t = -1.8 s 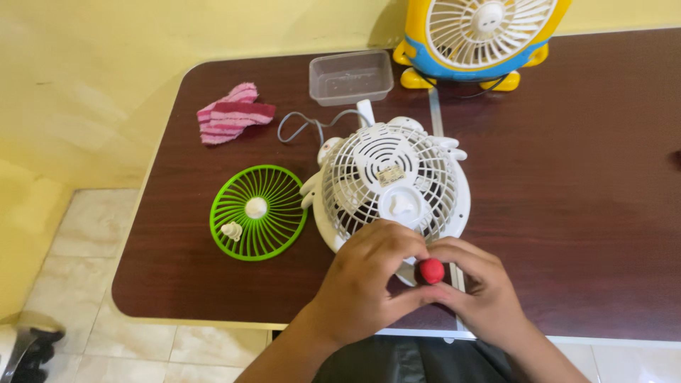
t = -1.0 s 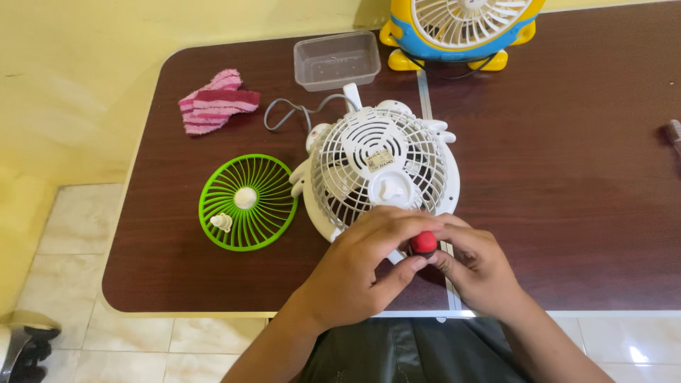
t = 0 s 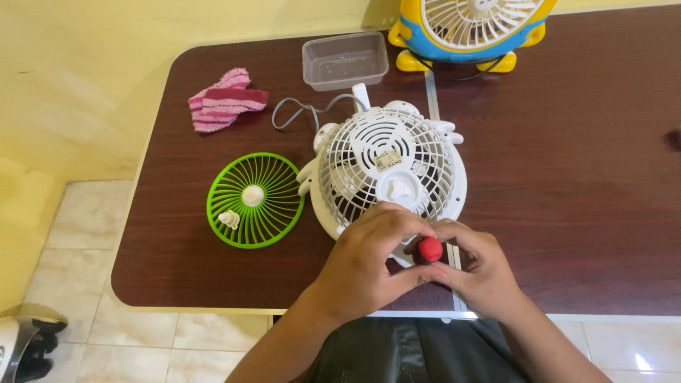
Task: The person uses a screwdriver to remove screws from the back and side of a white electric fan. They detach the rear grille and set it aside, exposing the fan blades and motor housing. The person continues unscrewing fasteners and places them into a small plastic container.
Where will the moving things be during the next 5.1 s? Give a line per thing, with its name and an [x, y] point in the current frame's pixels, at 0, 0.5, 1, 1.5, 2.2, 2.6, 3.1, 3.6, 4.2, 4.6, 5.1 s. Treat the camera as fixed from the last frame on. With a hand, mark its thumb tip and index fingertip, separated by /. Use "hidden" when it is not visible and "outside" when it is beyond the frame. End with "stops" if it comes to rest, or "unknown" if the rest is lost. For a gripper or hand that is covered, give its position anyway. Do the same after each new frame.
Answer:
red and black screwdriver: [427, 251] [426, 251] [425, 248] [420, 248] [424, 259] [354, 225] [349, 272] [366, 263] stops
white electric fan: [387, 179] [387, 179] [387, 179] [387, 179] [387, 179] [387, 179] [381, 166] [384, 163] [395, 163] [403, 158] [403, 154]
left hand: [439, 274]/[428, 232] [431, 273]/[423, 231] [442, 274]/[429, 231] [431, 275]/[430, 229] [434, 291]/[427, 244] [370, 250]/[360, 213] [350, 287]/[356, 261] [380, 275]/[372, 252] [385, 211]/[400, 191] [399, 213]/[407, 200] [419, 210]/[416, 200]
right hand: [425, 272]/[423, 241] [421, 271]/[418, 241] [423, 276]/[421, 239] [429, 269]/[421, 238] [439, 243]/[429, 239] [423, 283]/[428, 250] [426, 265]/[430, 242] [437, 255]/[438, 238] [446, 252]/[445, 238] [438, 260]/[445, 236] [445, 252]/[442, 232]

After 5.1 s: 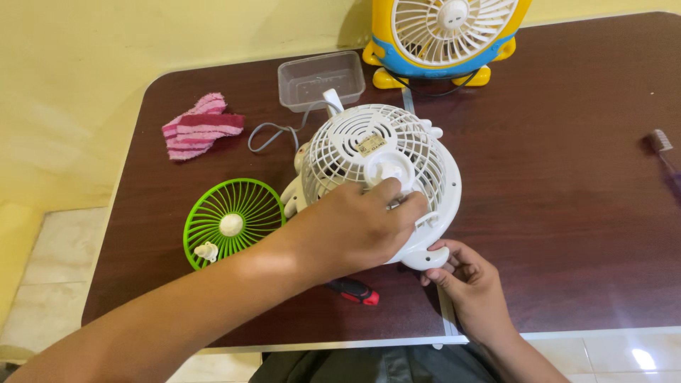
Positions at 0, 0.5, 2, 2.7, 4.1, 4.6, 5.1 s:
red and black screwdriver: [349, 288] [349, 288] hidden [361, 272] [421, 244] [408, 248] [404, 230]
white electric fan: [379, 180] [381, 177] [396, 177] [385, 182] stops
left hand: [399, 233]/[395, 222] [394, 233]/[391, 222] [391, 293]/[396, 269] [362, 299]/[381, 249] [416, 249]/[440, 217] [431, 243]/[428, 205] [432, 247]/[402, 218]
right hand: [429, 270]/[426, 250] [434, 269]/[432, 251] [450, 272]/[446, 249] [426, 283]/[428, 262] [417, 285]/[420, 268] stops

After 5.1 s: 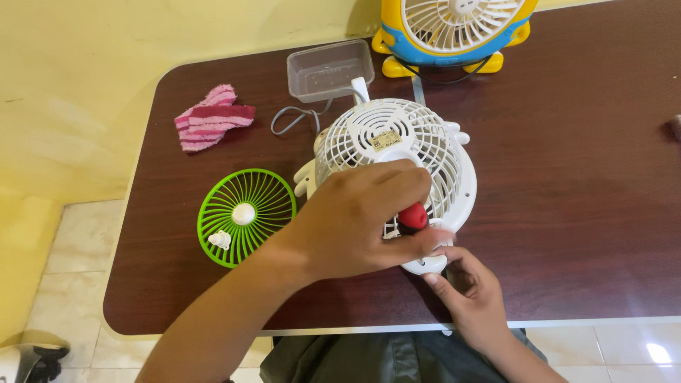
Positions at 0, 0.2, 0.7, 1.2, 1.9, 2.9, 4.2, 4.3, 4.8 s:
red and black screwdriver: [414, 222] [421, 235] [410, 217] [417, 227] [417, 221] [419, 210] [424, 208] [431, 202] [420, 202]
left hand: [443, 239]/[412, 210] [451, 236]/[464, 203] [438, 233]/[409, 208] [427, 255]/[431, 220] [422, 236]/[436, 202] [459, 214]/[447, 179] [440, 243]/[413, 197] [457, 226]/[445, 171] [448, 221]/[429, 175]

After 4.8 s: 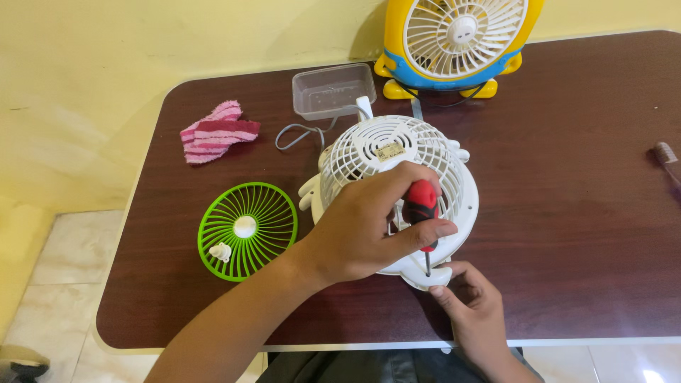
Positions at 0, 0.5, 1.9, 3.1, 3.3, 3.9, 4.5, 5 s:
red and black screwdriver: [422, 216] [352, 255] [305, 256] [288, 236] [290, 232] [340, 246] [351, 243] [394, 254]
white electric fan: [395, 190] [397, 191] [399, 187] [424, 188] [426, 188] [437, 194] [443, 181] [461, 187]
left hand: [449, 234]/[432, 191] [380, 253]/[380, 240] [376, 264]/[376, 246] [377, 268]/[376, 244] [378, 268]/[376, 243] [422, 275]/[415, 261] [438, 264]/[425, 256] [428, 249]/[410, 237]
right hand: [433, 286]/[434, 275] [432, 288]/[435, 279] [431, 284]/[431, 278] [498, 251]/[492, 262] [505, 248]/[497, 258] [538, 244]/[552, 238] [494, 285]/[500, 254] [520, 255]/[511, 259]

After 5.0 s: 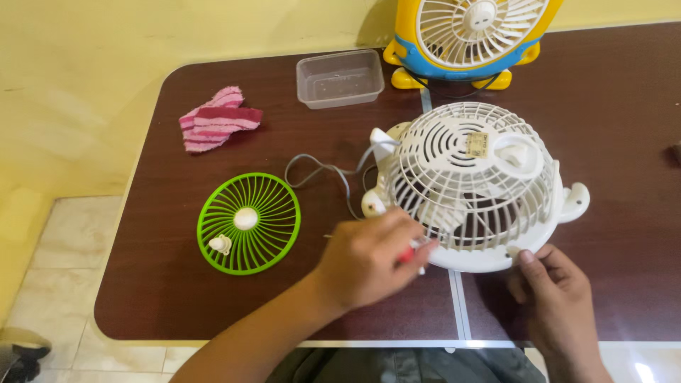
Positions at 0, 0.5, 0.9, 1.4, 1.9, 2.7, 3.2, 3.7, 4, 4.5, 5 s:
red and black screwdriver: [400, 254] [377, 221] [364, 220] [363, 224] [360, 210] [422, 239] [434, 248] [462, 247] [485, 245] [483, 224] [482, 205]
white electric fan: [469, 185] [480, 175] [473, 170] [463, 173] [473, 164] [478, 162] [481, 165] [481, 164] [478, 167] stops
left hand: [437, 250]/[418, 236] [402, 232]/[398, 210] [387, 221]/[390, 204] [393, 233]/[376, 189] [370, 220]/[372, 203] [442, 265]/[433, 227] [457, 276]/[444, 232] [456, 252]/[503, 224] [490, 266]/[484, 232] [479, 230]/[525, 191] [507, 223]/[478, 198]
right hand: [524, 256]/[515, 259] [538, 235]/[540, 232] [541, 232]/[534, 232] [534, 234]/[528, 237] [525, 235]/[535, 221] [525, 224]/[540, 206] [527, 228]/[540, 210] [529, 228]/[540, 211] [529, 224]/[537, 209] [531, 224]/[536, 210] [526, 224]/[528, 213]

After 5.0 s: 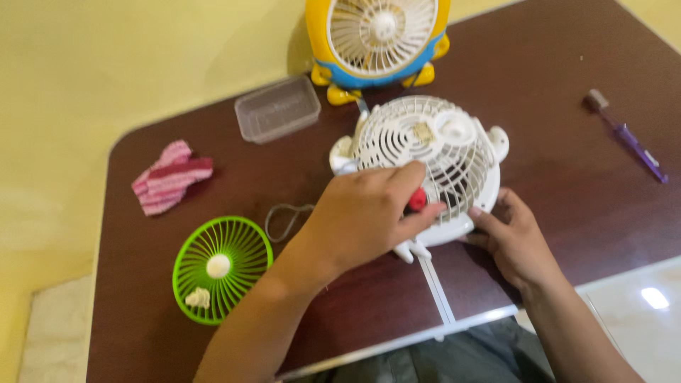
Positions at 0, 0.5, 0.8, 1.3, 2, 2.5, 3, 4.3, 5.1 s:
red and black screwdriver: [416, 201] [401, 221] [401, 208] [398, 228] [396, 221] [393, 208] [392, 221] [368, 214] [369, 197]
white electric fan: [421, 168] [421, 167] [422, 165] [421, 167] [426, 165] [425, 165] [425, 164] [422, 159] [409, 137]
left hand: [440, 212]/[412, 195] [397, 230]/[426, 199] [423, 233]/[394, 205] [392, 238]/[421, 207] [395, 241]/[413, 199] [421, 228]/[401, 183] [405, 253]/[399, 218] [429, 256]/[424, 240] [397, 210]/[391, 192]
right hand: [475, 207]/[476, 196] [497, 212]/[480, 196] [486, 204]/[477, 193] [485, 206]/[479, 193] [487, 202]/[481, 195] [486, 204]/[479, 195] [487, 203]/[481, 194] [492, 202]/[486, 193] [416, 204]/[410, 183]

